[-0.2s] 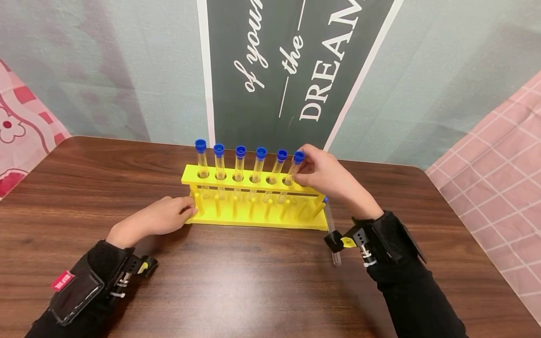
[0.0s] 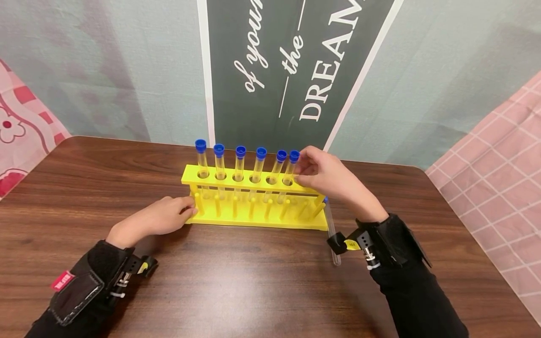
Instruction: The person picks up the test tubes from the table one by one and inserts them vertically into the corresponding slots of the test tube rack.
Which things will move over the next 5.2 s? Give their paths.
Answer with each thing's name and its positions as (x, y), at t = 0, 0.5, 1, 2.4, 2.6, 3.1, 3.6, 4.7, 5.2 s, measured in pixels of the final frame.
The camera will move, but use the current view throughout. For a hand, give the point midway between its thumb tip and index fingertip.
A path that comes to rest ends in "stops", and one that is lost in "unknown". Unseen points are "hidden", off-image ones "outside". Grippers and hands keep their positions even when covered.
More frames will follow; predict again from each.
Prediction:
clear test tube with blue cap: (331, 230) (331, 230) (331, 230) (331, 230) (331, 230) (332, 231) (333, 231) (337, 230) (341, 221)
right hand: (302, 174) (316, 176) (339, 179) (338, 209) (335, 211) (334, 212) (334, 212) (337, 212) (345, 204)

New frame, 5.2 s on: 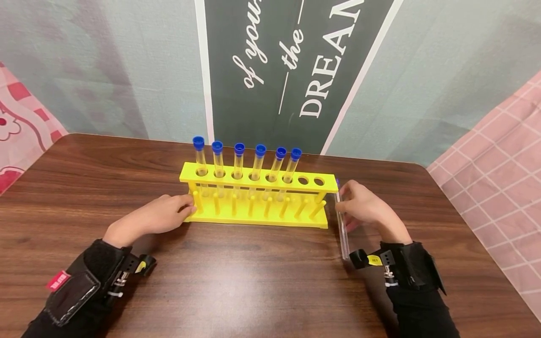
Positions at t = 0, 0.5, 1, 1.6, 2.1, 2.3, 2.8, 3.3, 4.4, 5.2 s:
clear test tube with blue cap: (341, 221) (341, 211) (340, 202) (330, 199) (320, 198) (317, 201) (317, 205) (317, 207) (319, 196) (322, 173)
right hand: (346, 202) (350, 193) (351, 187) (340, 187) (329, 193) (325, 196) (324, 199) (324, 201) (330, 190) (332, 165)

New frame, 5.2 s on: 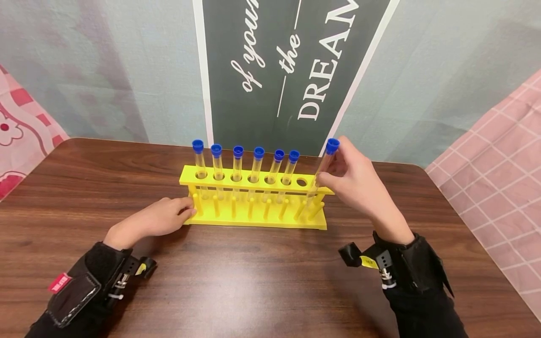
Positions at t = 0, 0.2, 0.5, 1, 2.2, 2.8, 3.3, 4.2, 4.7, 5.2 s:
clear test tube with blue cap: (320, 175) (320, 169) (322, 157) (320, 148) (310, 168) (306, 176) (304, 179) stops
right hand: (329, 167) (329, 160) (329, 149) (329, 139) (320, 160) (316, 169) (316, 173) (316, 177) (321, 178) (340, 184)

